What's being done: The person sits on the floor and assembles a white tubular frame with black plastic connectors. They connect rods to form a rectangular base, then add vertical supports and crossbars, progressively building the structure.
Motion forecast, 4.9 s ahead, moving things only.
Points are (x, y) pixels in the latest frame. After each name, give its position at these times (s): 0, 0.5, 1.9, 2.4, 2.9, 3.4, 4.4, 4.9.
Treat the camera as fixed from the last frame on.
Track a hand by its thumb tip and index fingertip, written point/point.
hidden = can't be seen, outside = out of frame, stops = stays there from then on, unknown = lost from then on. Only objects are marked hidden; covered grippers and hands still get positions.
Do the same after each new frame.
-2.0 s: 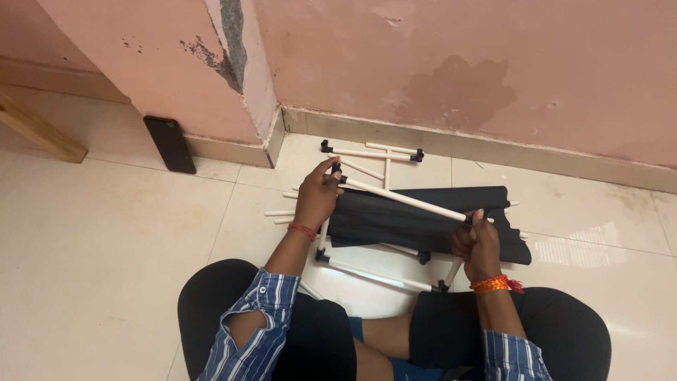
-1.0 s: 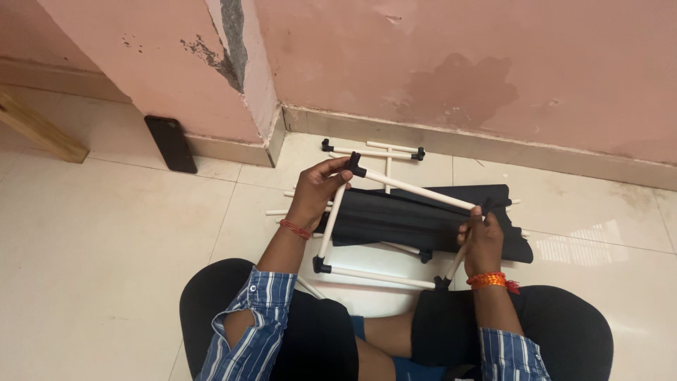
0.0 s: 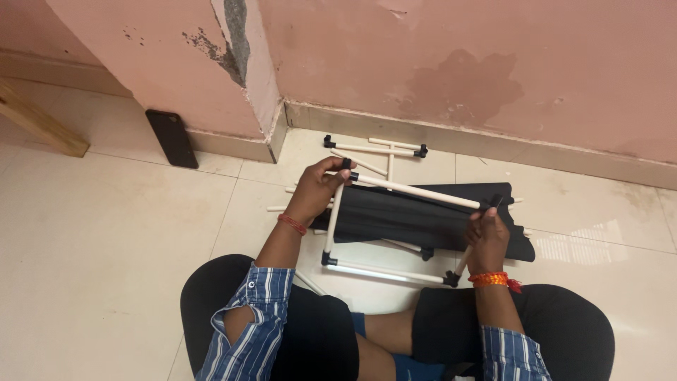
long white rod with two black connectors: (418, 192) (420, 194) (388, 210) (381, 218) (378, 221) (351, 216) (349, 218) (347, 203)
long plain white rod: (389, 271) (389, 284) (379, 291) (380, 297) (373, 292) (352, 287) (351, 295) (346, 293)
short white rod with one black connector: (334, 217) (337, 223) (314, 235) (310, 248) (310, 248) (287, 237) stops
short white rod with one black connector: (468, 255) (467, 266) (450, 266) (436, 265) (422, 265) (409, 265) (410, 277) (407, 275)
left hand: (349, 173)/(351, 166) (351, 174)/(356, 167) (406, 219)/(401, 206) (409, 222)/(397, 217) (408, 224)/(399, 219) (418, 239)/(423, 204) (419, 233)/(428, 215) (407, 230)/(420, 217)
right hand: (494, 209)/(473, 218) (495, 208)/(479, 226) (462, 213)/(446, 232) (460, 214)/(444, 234) (454, 220)/(440, 237) (431, 231)/(410, 240) (426, 234)/(407, 243) (426, 233)/(408, 249)

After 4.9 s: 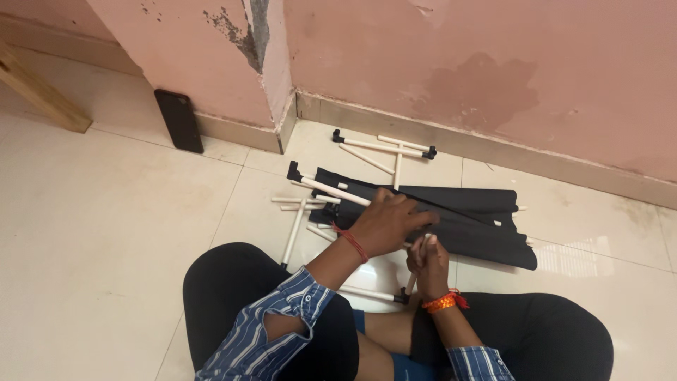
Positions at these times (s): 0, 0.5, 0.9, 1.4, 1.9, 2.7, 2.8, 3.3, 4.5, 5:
long white rod with two black connectors: (360, 200) (376, 193) (392, 190) stops
long plain white rod: (349, 290) (354, 285) (384, 263) (402, 251) (400, 252) (422, 236) (420, 240) (416, 232) (430, 218) (421, 213)
short white rod with one black connector: (293, 233) (297, 226) (348, 172) (367, 164) (390, 155) (372, 150) (368, 157) (368, 152) (390, 128) (386, 122)
short white rod with one black connector: (413, 277) (416, 276) (475, 260) (494, 247) (484, 252) (511, 195) (509, 196) (502, 197) (510, 202) (533, 195)
left hand: (418, 232)/(433, 221) (408, 235)/(416, 234) (365, 202)/(356, 169) (352, 197)/(335, 213) (357, 192)/(371, 165) (362, 181)/(360, 165) (362, 186)/(358, 170) (367, 179)/(360, 162) (374, 187)/(375, 181) (368, 179)/(367, 181)
right hand: (435, 237)/(415, 251) (434, 236)/(421, 249) (519, 217)/(495, 231) (528, 213)/(504, 221) (514, 212)/(490, 215) (499, 215)/(482, 226) (494, 218)/(481, 231) (477, 220)/(474, 221) (472, 228)/(512, 200) (476, 238)/(545, 189)

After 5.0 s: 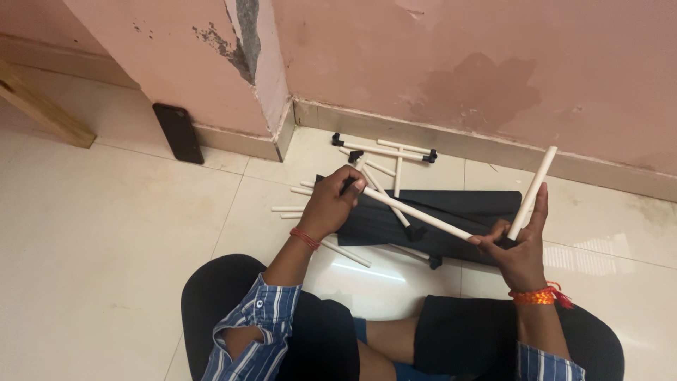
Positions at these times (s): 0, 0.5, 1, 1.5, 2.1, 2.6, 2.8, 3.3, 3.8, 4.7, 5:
long plain white rod: (419, 215) (424, 214) (416, 206) (412, 244) (443, 252) (452, 240) (457, 237) (464, 230) (456, 233) (442, 261) (439, 268)
short white rod with one black connector: (379, 125) (376, 120) (357, 135) (411, 179) (390, 196) (389, 201) (393, 200) (396, 205) (401, 231) (401, 222) (389, 216)
short white rod with one black connector: (532, 194) (525, 197) (483, 202) (455, 193) stops
left hand: (363, 183)/(362, 185) (358, 182)/(360, 183) (358, 183)/(360, 180) (402, 223)/(407, 214) (390, 217)/(393, 181) (376, 211)/(381, 193) (378, 214)/(379, 193) (381, 220)/(380, 198) (390, 229)/(404, 220) (397, 229)/(397, 220) (392, 213)/(386, 208)
right hand: (477, 239)/(546, 187) (505, 214)/(516, 202) (482, 217)/(498, 202) (414, 254)/(407, 243) (440, 248)/(434, 261) (450, 237)/(448, 256) (452, 234)/(450, 247) (458, 224)/(454, 231) (448, 227)/(448, 231) (409, 257)/(420, 257) (405, 264)/(411, 260)

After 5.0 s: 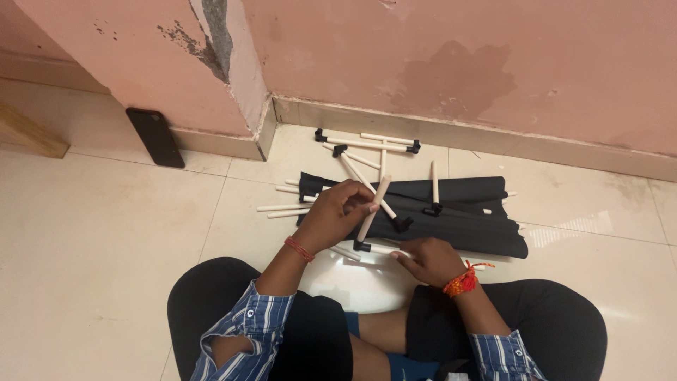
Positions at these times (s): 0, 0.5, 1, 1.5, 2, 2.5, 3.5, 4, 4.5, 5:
long plain white rod: (427, 257) (424, 264) (428, 253) (447, 224) (431, 235) (425, 252) (424, 239) (414, 245) (427, 218) (431, 214)
short white rod with one black connector: (373, 210) (372, 195) (362, 205) (378, 200) (385, 225) (397, 202) (360, 184) (366, 169) (356, 164) (364, 181)
left hand: (376, 207)/(371, 202) (361, 207)/(374, 172) (357, 212)/(365, 195) (363, 218)/(363, 193) (371, 225)/(386, 210) (376, 229)/(382, 212) (365, 204)/(354, 206) (361, 197)/(355, 193) (357, 194)/(349, 188) (360, 203)/(353, 185)
right hand: (394, 256)/(400, 252) (394, 259)/(407, 264) (412, 245)/(423, 257) (447, 217)/(439, 236) (417, 226)/(419, 233) (396, 250)/(406, 245) (406, 245)/(405, 233) (406, 245)/(402, 237) (426, 221)/(429, 208) (452, 217)/(458, 203)

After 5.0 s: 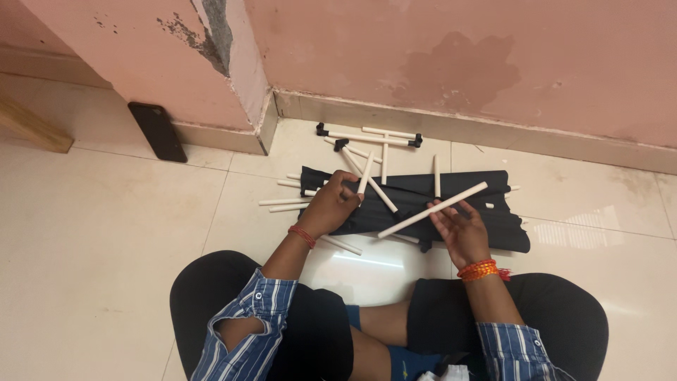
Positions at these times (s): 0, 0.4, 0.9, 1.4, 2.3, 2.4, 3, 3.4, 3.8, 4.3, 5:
long plain white rod: (433, 210) (433, 211) (426, 213) (426, 213) (426, 213) (426, 213) (426, 213) (426, 213) (426, 213) (427, 211) (416, 211)
short white rod with one black connector: (365, 177) (365, 173) (358, 170) (361, 185) (405, 196) (407, 196) (417, 201) (390, 181) (383, 147) stops
left hand: (361, 198)/(355, 181) (364, 200)/(358, 184) (367, 200)/(361, 182) (368, 191)/(372, 177) (358, 184)/(357, 159) (358, 186)/(357, 162) (371, 192)/(360, 200) (352, 177)/(351, 176) (356, 183)/(354, 174) (361, 212)/(349, 184) (369, 231)/(392, 204)
right hand: (454, 213)/(460, 199) (453, 211)/(465, 194) (444, 207)/(437, 203) (434, 212)/(431, 204) (429, 215)/(429, 206) (433, 213)/(431, 206) (451, 208)/(477, 192) (447, 210)/(467, 195) (443, 211)/(449, 197) (418, 231)/(428, 218) (429, 235)/(431, 221)

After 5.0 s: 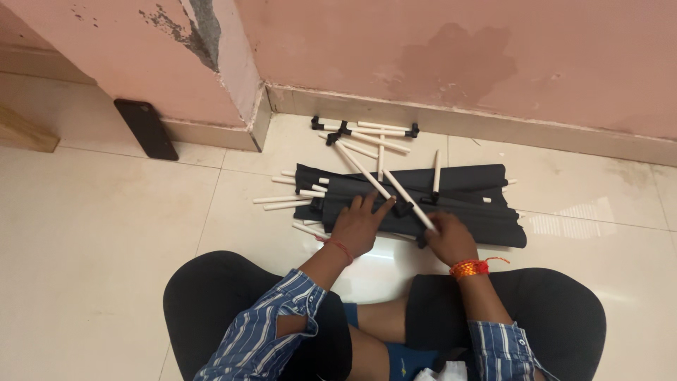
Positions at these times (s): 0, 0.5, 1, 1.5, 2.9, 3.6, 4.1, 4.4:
long white rod with two black connectors: (364, 171) (359, 176) (381, 168) (354, 143) (356, 179) (357, 166) (401, 195) (405, 193)
long plain white rod: (415, 207) (448, 185) (428, 202) (427, 197) (426, 188) (404, 200) (392, 205) (395, 205)
short white rod with one black connector: (379, 142) (379, 142) (379, 142) (379, 142) (376, 164) (379, 168) stops
long white rod with two black connectors: (365, 130) (365, 130) (365, 130) (365, 130) (364, 163) (371, 155) stops
short plain white rod: (350, 146) (350, 146) (350, 146) (350, 146) (348, 172) (343, 171) stops
left hand: (367, 227)/(390, 200) (370, 229)/(394, 204) (379, 211)/(373, 202) (342, 196)/(348, 166) (359, 215)/(360, 205) (344, 189)/(354, 174) (355, 204)/(365, 192) (369, 213)/(380, 193)
right hand: (427, 231)/(430, 217) (458, 209)/(460, 194) (447, 226)/(436, 206) (444, 222)/(436, 201) (442, 215)/(436, 197) (431, 229)/(424, 209) (422, 229)/(410, 214) (414, 217)/(409, 192)

